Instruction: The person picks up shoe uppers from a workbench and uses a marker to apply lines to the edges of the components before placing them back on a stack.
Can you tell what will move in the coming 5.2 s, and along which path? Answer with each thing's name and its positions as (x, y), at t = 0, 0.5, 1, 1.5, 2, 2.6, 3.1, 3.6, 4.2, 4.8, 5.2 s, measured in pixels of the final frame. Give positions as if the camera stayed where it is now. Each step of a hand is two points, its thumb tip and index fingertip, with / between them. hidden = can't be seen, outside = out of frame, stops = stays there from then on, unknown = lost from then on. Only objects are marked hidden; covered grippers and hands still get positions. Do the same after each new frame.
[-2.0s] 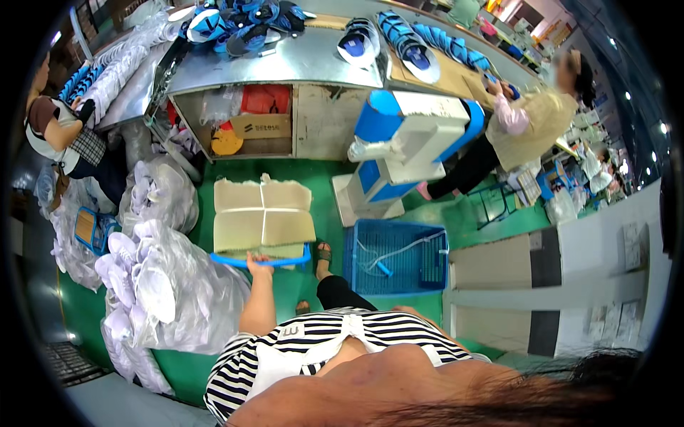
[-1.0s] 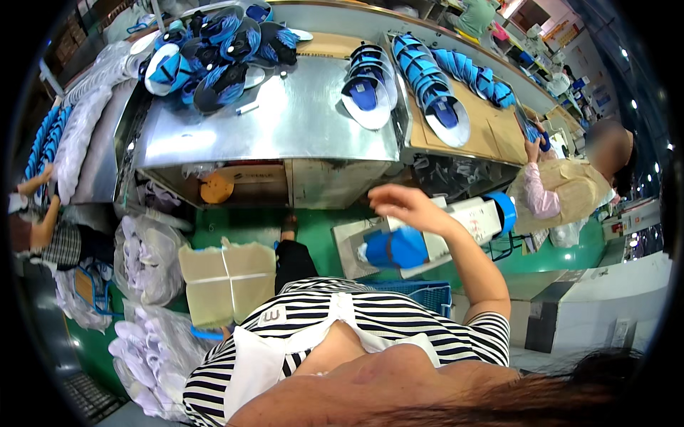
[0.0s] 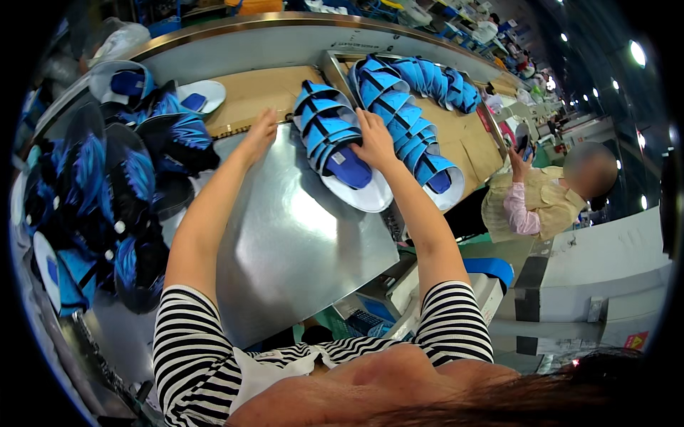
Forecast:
nested stack of blue shoe uppers: (337, 144) (333, 155) (317, 282) (284, 365) (226, 306) (205, 246) (191, 272) (195, 286) stops
clear plastic bag with number label: hidden hidden hidden hidden (149, 297) (149, 297) (149, 297) (145, 287) (177, 192) (215, 182) hidden
left hand: (275, 108)/(271, 109) (308, 120)/(296, 112) (271, 284)/(255, 268) (296, 383)/(244, 374) (266, 338)/(261, 332) (248, 313)/(247, 309) (252, 307)/(251, 303) (250, 307)/(248, 303) (253, 305)/(251, 301) (256, 303)/(256, 298) (269, 327)/(264, 324)
right hand: (351, 145)/(359, 108) (337, 162)/(356, 114) (322, 272)/(297, 242) (292, 358)/(266, 337) (229, 286)/(207, 292) (218, 233)/(193, 234) (196, 258)/(179, 254) (163, 271)/(148, 273) (206, 178)/(203, 174) (245, 202)/(250, 207) (243, 314)/(240, 311)

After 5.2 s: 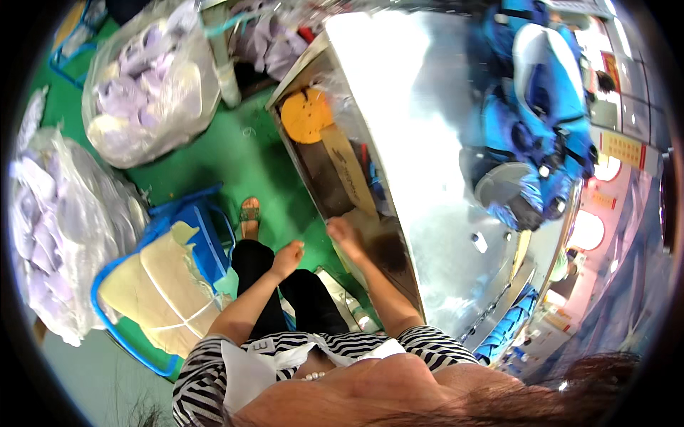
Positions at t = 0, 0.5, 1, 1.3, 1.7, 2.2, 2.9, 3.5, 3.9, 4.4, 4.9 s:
blue chair with cardboard padding: (166, 278) (171, 259) (196, 252) (230, 205) hidden hidden hidden hidden hidden hidden hidden
small white and blue lighter-like marker: (479, 242) (479, 242) (452, 229) (448, 230) (441, 236) (459, 232) (479, 247) (472, 249) (458, 247) (471, 230) (470, 233)
loose pile of blue and black shoe uppers: (534, 123) (534, 123) (534, 123) (534, 123) (534, 123) (526, 136) (528, 215) (517, 235) stops
blue and black shoe upper: hidden hidden hidden hidden hidden hidden (544, 51) (544, 51) (523, 44) (558, 117) (494, 164)
left hand: (302, 251)/(301, 244) (216, 299)/(213, 287) (247, 278)/(241, 268) (257, 250)/(252, 240) (364, 225)/(349, 217) (545, 32)/(531, 8) (518, 206)/(532, 182) (540, 99)/(536, 96) (524, 49)/(512, 14) (551, 126)/(547, 88) (419, 128)/(492, 138)
right hand: (333, 228)/(333, 222) (445, 267)/(452, 255) (448, 243)/(461, 228) (442, 243)/(454, 230) (436, 247)/(445, 232) (456, 239)/(467, 231) (472, 251)/(489, 247) (468, 250)/(476, 241) (453, 247)/(454, 236) (469, 229)/(469, 221) (475, 232)/(476, 227)

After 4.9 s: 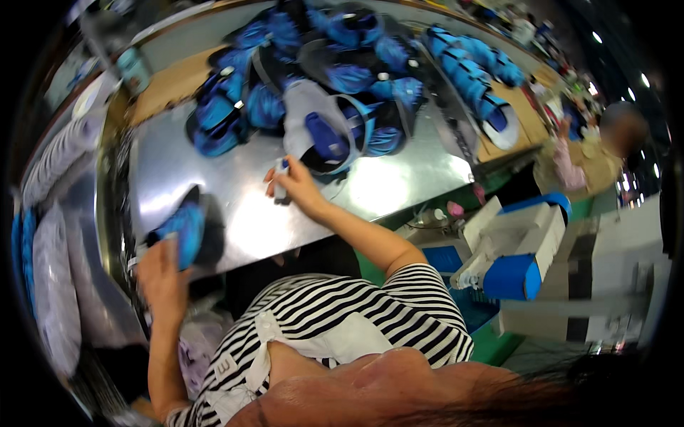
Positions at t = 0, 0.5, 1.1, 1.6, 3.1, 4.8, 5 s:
small white and blue lighter-like marker: (281, 176) (283, 167) (281, 192) (280, 216) (266, 212) (268, 220) (247, 217)
blue and black shoe upper: (182, 233) (212, 242) (212, 242) (212, 242) (212, 242) (254, 218) (256, 209)
small round lace dial: hidden (211, 233) (231, 212) (207, 209) (234, 231) (210, 186) (221, 183)
left hand: (181, 265)/(169, 235) (219, 308)/(222, 286) (233, 219)/(242, 205) (221, 209)/(234, 197) (249, 227)/(261, 232) (211, 188)/(214, 181) (225, 191)/(229, 184)
right hand: (277, 177)/(274, 173) (272, 175)/(267, 165) (244, 200)/(238, 197) (272, 227)/(265, 219) (261, 192)/(253, 197) (257, 223)/(253, 194) (237, 231)/(230, 216)

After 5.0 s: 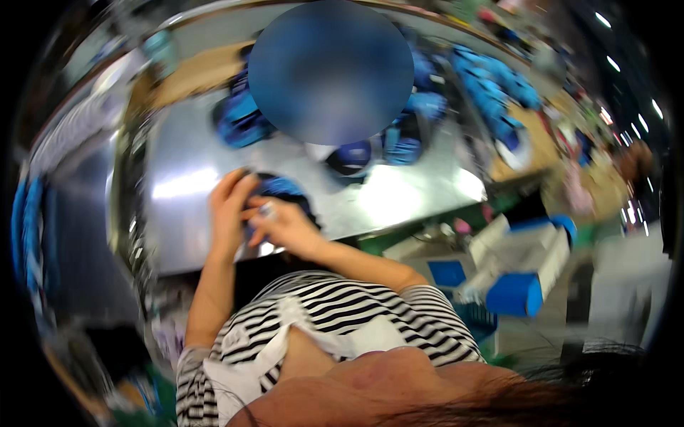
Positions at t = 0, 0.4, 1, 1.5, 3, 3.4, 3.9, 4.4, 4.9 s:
small white and blue lighter-like marker: (266, 210) (272, 213) (295, 209) (290, 215) (272, 199) (253, 83) (280, 239) (236, 175) (285, 210)
blue and black shoe upper: (278, 203) (272, 200) (258, 209) (258, 212) (228, 207) (141, 185) (143, 191) stops
blue and black shoe upper: (248, 92) (248, 92) (248, 92) (248, 92) (248, 92) (242, 95) (228, 202) (222, 203) (257, 232)
small round lace dial: (246, 173) (246, 161) (259, 194) hidden hidden hidden hidden hidden hidden
small round lace dial: hidden hidden hidden hidden hidden hidden (263, 200) (248, 197) (230, 193)
left hand: (248, 183)/(251, 176) (243, 163)/(250, 163) (249, 193)/(259, 186) (264, 207)/(267, 208) (222, 221)/(214, 204) (129, 160)/(134, 146) (223, 224)/(223, 203) (282, 220)/(279, 200) (226, 199)/(236, 190)
right hand: (255, 223)/(249, 208) (259, 219)/(255, 214) (299, 211)/(275, 200) (282, 218)/(278, 208) (250, 197)/(247, 188) (254, 86)/(242, 73) (273, 234)/(256, 221) (230, 186)/(225, 181) (284, 222)/(271, 208)

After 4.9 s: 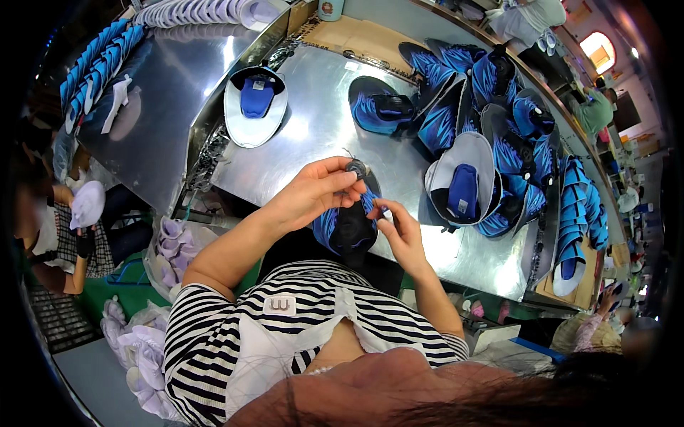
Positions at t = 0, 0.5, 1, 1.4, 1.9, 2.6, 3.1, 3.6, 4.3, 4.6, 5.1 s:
small white and blue lighter-like marker: (385, 213) (388, 198) (387, 202) (387, 204) (399, 198) (380, 211) (382, 227) (366, 219) (379, 221) (374, 225) (382, 224)
blue and black shoe upper: (345, 222) (345, 222) (345, 222) (345, 222) (345, 222) (354, 227) (358, 204) (359, 196) (366, 197) stops
small round lace dial: (355, 170) (368, 203) (373, 207) (370, 205) (369, 199) (373, 163) (346, 145) (362, 175) hidden hidden hidden
left hand: (349, 173)/(361, 171) (367, 206)/(375, 205) (373, 215)/(377, 215) (371, 211)/(375, 212) (368, 204)/(375, 201) (371, 170)/(376, 162) (348, 147)/(351, 143) (356, 170)/(365, 173) (367, 215)/(366, 200) (358, 226)/(365, 200) (360, 211)/(364, 204)
right hand: (377, 222)/(373, 203) (401, 183)/(386, 184) (397, 188)/(384, 186) (399, 190)/(385, 188) (400, 198)/(392, 189) (371, 213)/(372, 188) (374, 218)/(381, 196) (366, 228)/(365, 205) (371, 218)/(374, 200) (371, 220)/(369, 205) (365, 223)/(378, 214)

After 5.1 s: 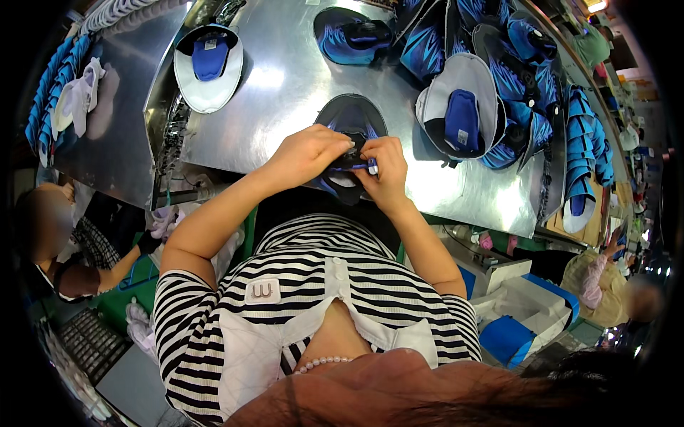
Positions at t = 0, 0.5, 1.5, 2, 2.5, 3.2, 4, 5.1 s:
small white and blue lighter-like marker: (372, 167) (364, 173) (366, 191) (382, 50) (353, 197) (392, 60) outside (400, 112)
blue and black shoe upper: (348, 143) (352, 140) (338, 145) (197, 93) (211, 45) (211, 45) (211, 45) hidden
blue and black shoe upper: (353, 37) (353, 37) (353, 37) (349, 35) (318, 124) (286, 120) (233, 59) (226, 36)
blue and black shoe upper: hidden hidden hidden hidden (345, 6) (345, 6) (356, 15) (332, 100)
left hand: (344, 156)/(348, 147) (345, 174)/(349, 146) (335, 170)/(341, 155) (192, 58)/(197, 44) (305, 140)/(310, 111) (249, 98)/(258, 78) (210, 62)/(197, 49) (316, 144)/(339, 143)
right hand: (354, 168)/(365, 156) (362, 167)/(356, 148) (351, 170)/(355, 160) (384, 51)/(379, 34) (344, 180)/(340, 161) (356, 60)/(350, 49) outside (377, 113)/(380, 102)

